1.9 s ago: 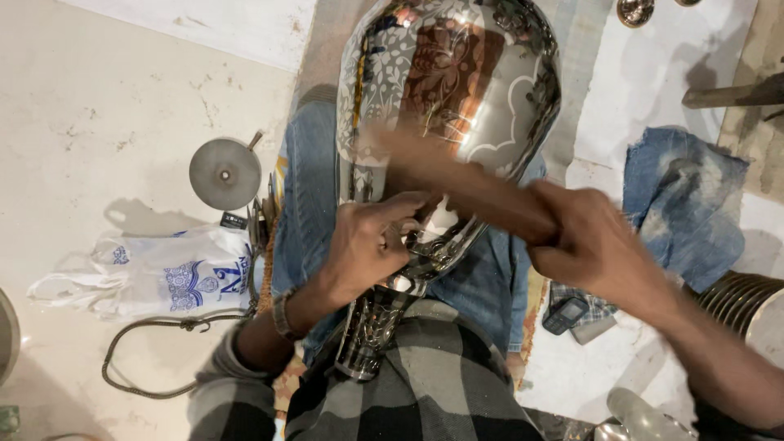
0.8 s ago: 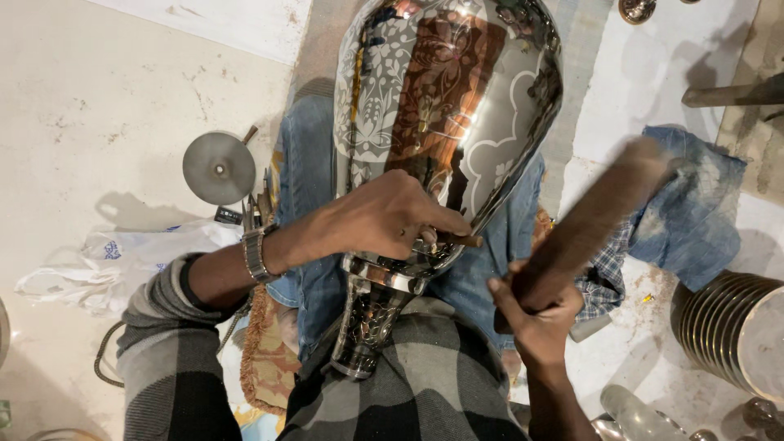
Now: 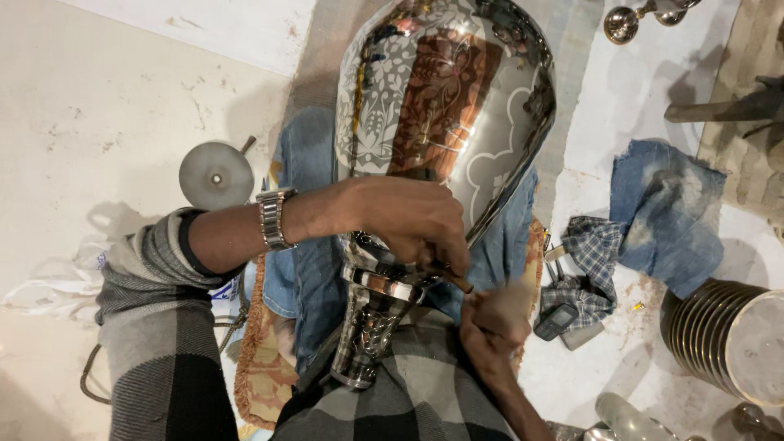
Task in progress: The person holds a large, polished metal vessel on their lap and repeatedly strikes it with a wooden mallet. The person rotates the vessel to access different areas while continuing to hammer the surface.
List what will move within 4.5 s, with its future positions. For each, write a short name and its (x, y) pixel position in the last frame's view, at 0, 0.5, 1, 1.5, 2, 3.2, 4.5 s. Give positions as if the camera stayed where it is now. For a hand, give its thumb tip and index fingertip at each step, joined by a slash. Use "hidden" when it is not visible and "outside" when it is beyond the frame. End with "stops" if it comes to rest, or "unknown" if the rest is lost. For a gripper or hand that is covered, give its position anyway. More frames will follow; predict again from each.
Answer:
wooden mallet stick: (505, 314) (518, 232) (382, 177) (396, 206) (386, 167) (548, 230) (396, 313)
small metal engraving chisel: (451, 277) (399, 218) (380, 228) (389, 223) (397, 218) (432, 229) (356, 216)
left hand: (428, 257)/(448, 276) (401, 216)/(410, 197) (377, 228)/(374, 209) (377, 234)/(377, 230) (385, 230)/(399, 220) (394, 233)/(435, 220) (368, 221)/(363, 204)
right hand: (472, 294)/(475, 301) (464, 276)/(475, 271) (469, 202)/(470, 188) (478, 200)/(454, 179) (502, 207)/(496, 191) (538, 280)/(546, 271) (487, 280)/(475, 256)

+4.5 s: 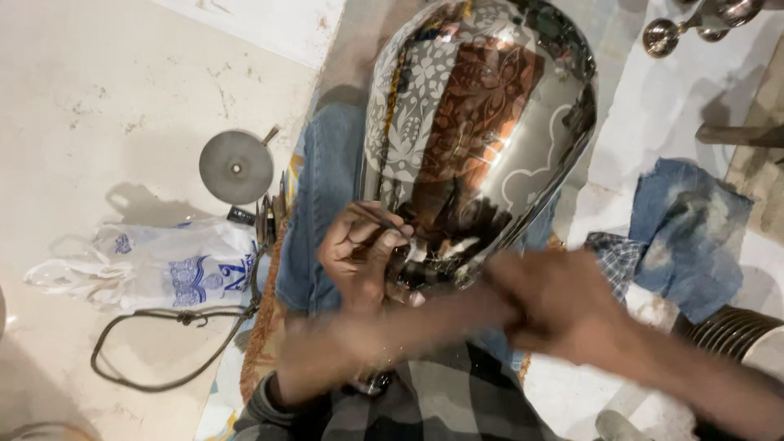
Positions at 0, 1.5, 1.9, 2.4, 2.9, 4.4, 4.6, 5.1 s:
wooden mallet stick: (416, 325) (533, 295) (500, 180) (389, 171) (404, 197) (505, 269) (508, 235) (435, 142)
small metal engraving chisel: (385, 224) hidden (401, 232) (399, 234) (402, 234) hidden (448, 239) (415, 225)
left hand: (396, 230)/(394, 214) (457, 221)/(480, 226) (404, 237)/(401, 218) (401, 234)/(391, 215) (399, 238)/(402, 219) (412, 243)/(442, 245) (408, 234)/(448, 227) (397, 238)/(416, 222)
right hand: (512, 298)/(502, 274) (481, 323)/(495, 318) (506, 265)/(517, 242) (490, 206)/(477, 184) (484, 201)/(469, 184) (535, 302)/(544, 284) (539, 290)/(543, 272) (520, 228)/(516, 206)

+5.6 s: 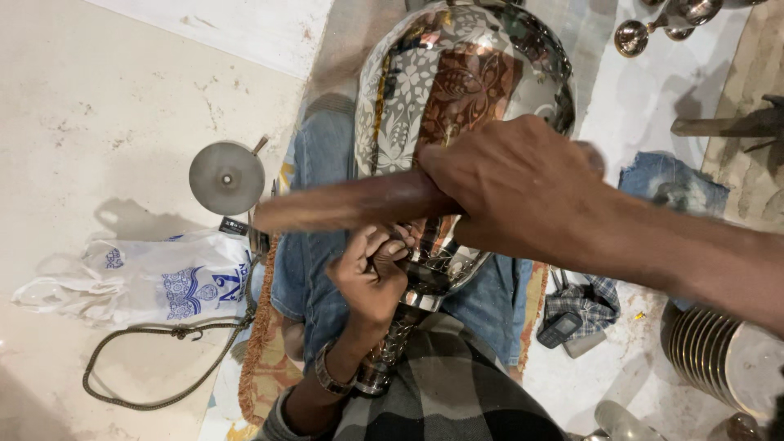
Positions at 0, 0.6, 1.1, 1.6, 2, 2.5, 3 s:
wooden mallet stick: (410, 196) (404, 208) (326, 158) (331, 156) (416, 156) (512, 215) (539, 236)
small metal engraving chisel: (394, 235) (388, 232) (383, 228) (389, 219) (414, 217) (436, 226) (438, 233)
left hand: (383, 243)/(392, 229) (386, 243)/(389, 245) (378, 232)/(375, 213) (384, 231)/(392, 221) (401, 237)/(417, 214) (398, 232)/(442, 216) (400, 234)/(427, 229)
right hand: (474, 198)/(449, 175) (461, 201)/(447, 190) (419, 204)/(419, 170) (445, 190)/(436, 169) (505, 219)/(497, 198) (509, 285)/(516, 272) (539, 278)/(541, 259)

